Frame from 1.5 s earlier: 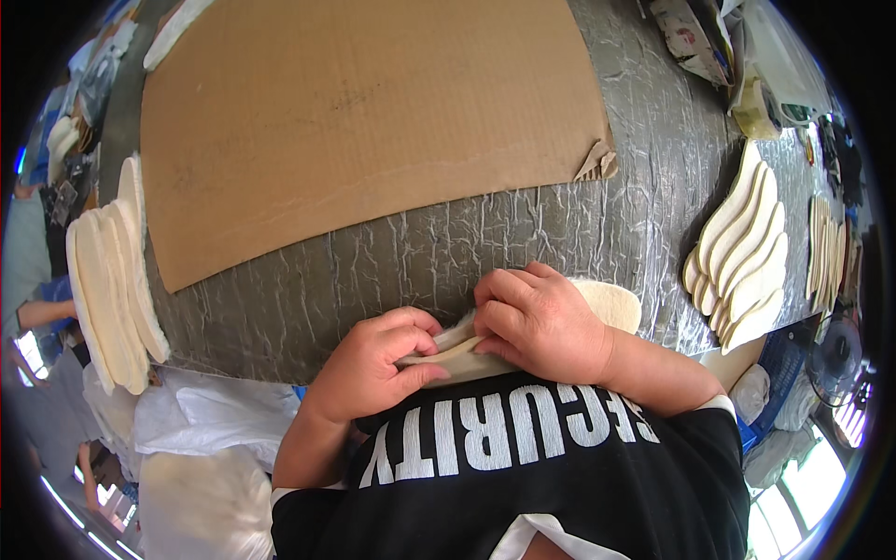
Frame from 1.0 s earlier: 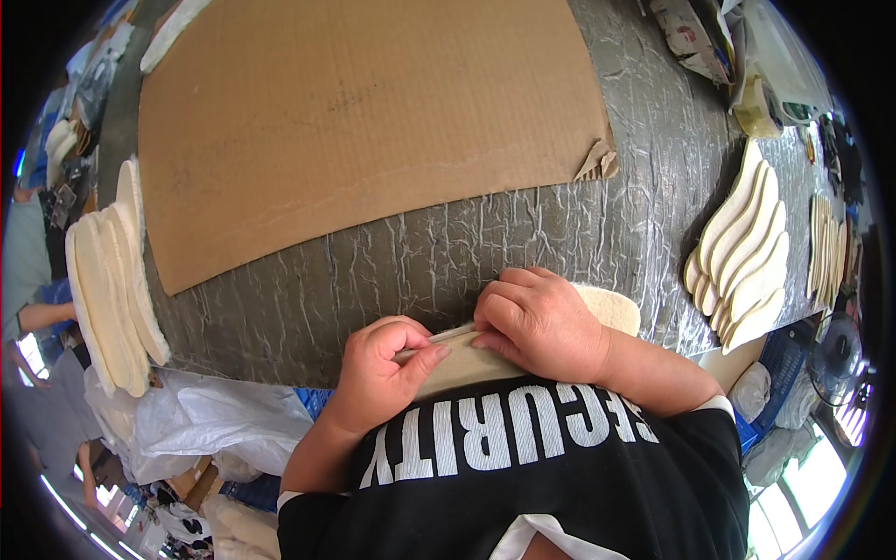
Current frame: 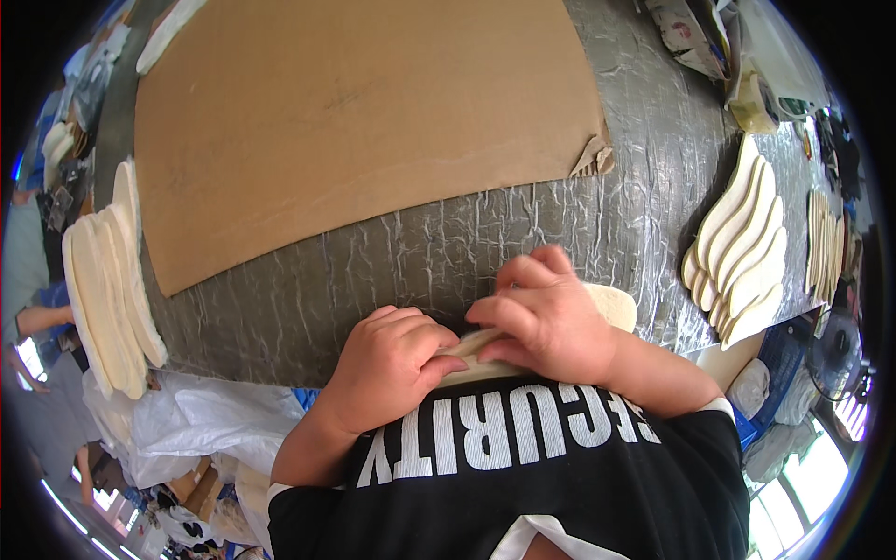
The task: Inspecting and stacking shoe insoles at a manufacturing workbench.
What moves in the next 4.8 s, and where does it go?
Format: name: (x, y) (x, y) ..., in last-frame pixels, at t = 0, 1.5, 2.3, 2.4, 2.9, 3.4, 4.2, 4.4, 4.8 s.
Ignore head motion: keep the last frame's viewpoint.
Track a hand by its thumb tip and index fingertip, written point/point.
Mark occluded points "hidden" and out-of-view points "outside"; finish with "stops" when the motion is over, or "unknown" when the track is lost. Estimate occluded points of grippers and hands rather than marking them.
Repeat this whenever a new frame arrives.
cream felt insole with white fleece layer: (493, 347) (572, 331) (561, 347) (563, 346) (565, 342) (576, 318) (588, 339) (597, 325) (605, 317)
left hand: (459, 370)/(444, 348) (526, 321)/(539, 305) (529, 368)/(536, 367) (533, 354)/(545, 351) (533, 342)/(552, 335) (451, 255)/(463, 257) (514, 319)/(498, 319) (526, 308)/(510, 309) (530, 276)/(520, 274)
right hand: (487, 357)/(487, 318) (605, 348)/(588, 307) (548, 312)/(547, 308) (552, 314)/(549, 311) (572, 356)/(573, 332) (523, 332)/(536, 297) (541, 371)/(544, 366) (556, 378)/(566, 369) (563, 388)/(568, 396)

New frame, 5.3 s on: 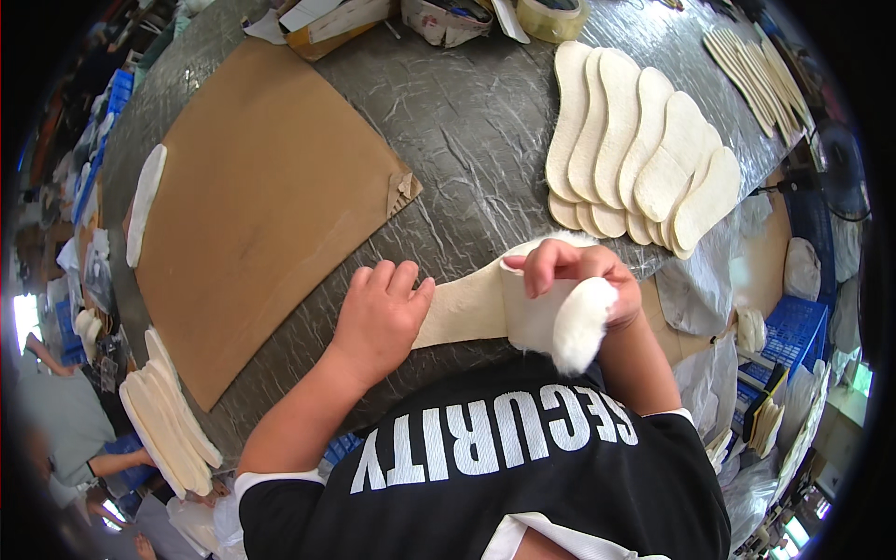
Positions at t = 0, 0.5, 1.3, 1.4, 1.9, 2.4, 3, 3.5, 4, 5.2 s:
cream felt insole with white fleece layer: (493, 302) (514, 290) (469, 260) (464, 263) (459, 267) (472, 251) (442, 293) (437, 289) (429, 281) (421, 299)
left hand: (412, 303)/(433, 284) (477, 329)/(498, 311) (392, 328)/(393, 293) (389, 322)/(379, 251) (379, 304)/(372, 292) (326, 309)/(323, 302) (327, 308)/(336, 298) (360, 308)/(348, 272) (352, 293)/(345, 268) (352, 316)/(369, 319)
right hand: (614, 319)/(594, 315) (694, 303)/(666, 311) (502, 288)/(508, 203) (500, 284)/(490, 220) (507, 275)/(500, 184) (574, 291)/(568, 267) (438, 343)/(422, 264) (452, 329)/(433, 210) (426, 321)/(405, 236) (410, 354)/(365, 275)

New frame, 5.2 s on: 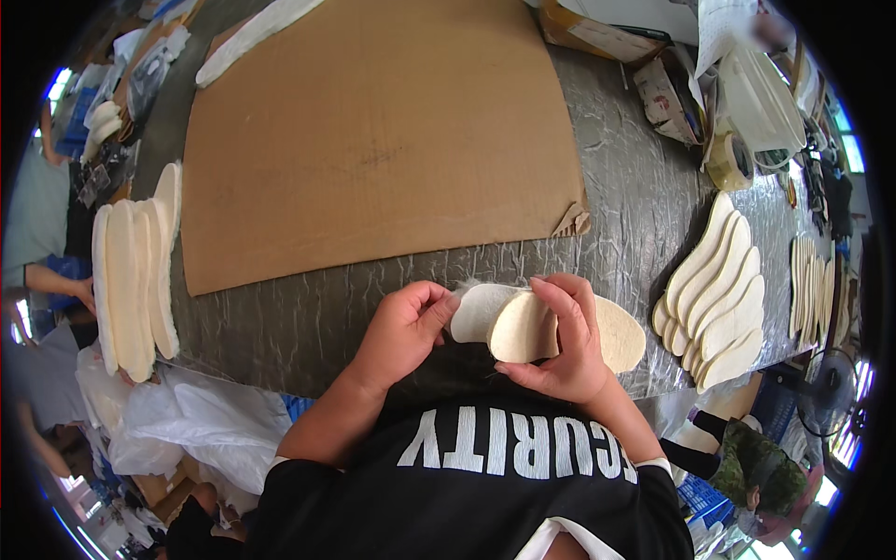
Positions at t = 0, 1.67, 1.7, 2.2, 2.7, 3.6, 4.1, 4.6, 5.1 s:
left hand: (455, 297)/(458, 306) (470, 287)/(472, 297) (471, 286)/(473, 296) (470, 286)/(472, 296) (450, 329)/(441, 281) (464, 325)/(465, 316) (470, 310)/(487, 329) (479, 325)/(493, 340) (493, 329)/(497, 334)
right hand: (500, 365)/(531, 281) (495, 366)/(513, 288) (495, 365)/(513, 287) (492, 362)/(508, 285) (520, 345)/(553, 264) (556, 370)/(573, 347) (536, 365)/(521, 367) (555, 340)/(536, 346) (555, 343)/(538, 336)

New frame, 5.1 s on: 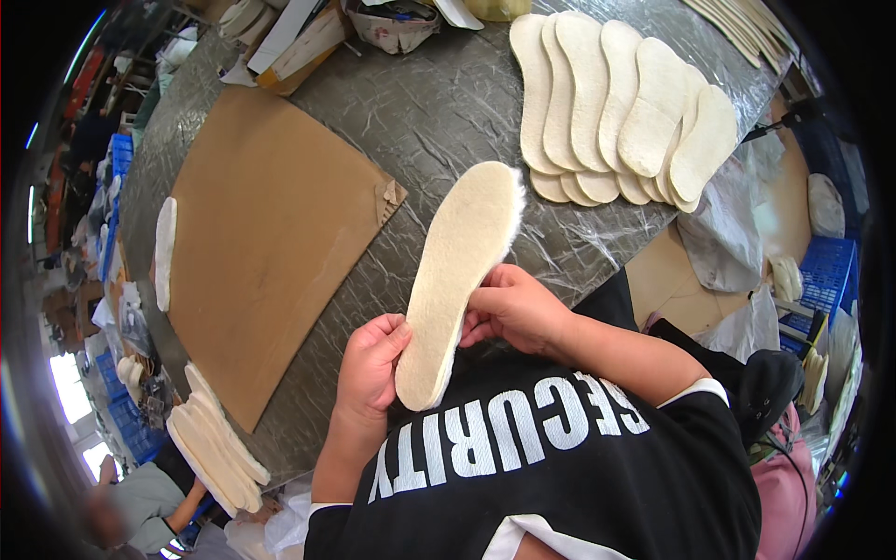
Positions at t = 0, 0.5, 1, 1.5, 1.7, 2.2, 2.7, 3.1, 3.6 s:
cream felt insole with white fleece layer: (452, 277) (463, 268) (468, 274) (469, 274) (459, 273) (447, 260) (538, 299) (535, 300) (532, 292)
left hand: (405, 325)/(418, 325) (450, 333)/(406, 287) (447, 304)/(432, 284) (444, 301)/(428, 278) (435, 304)/(417, 283) (428, 287)/(414, 276) (466, 292)/(479, 279) (484, 301)/(498, 295) (488, 310)/(501, 297)
right hand: (457, 299)/(444, 303) (462, 299)/(451, 287) (470, 305)/(454, 282) (455, 318)/(451, 300) (464, 321)/(461, 302) (451, 304)/(454, 274) (564, 288)/(515, 275) (558, 298)/(524, 283) (556, 281)/(535, 263)

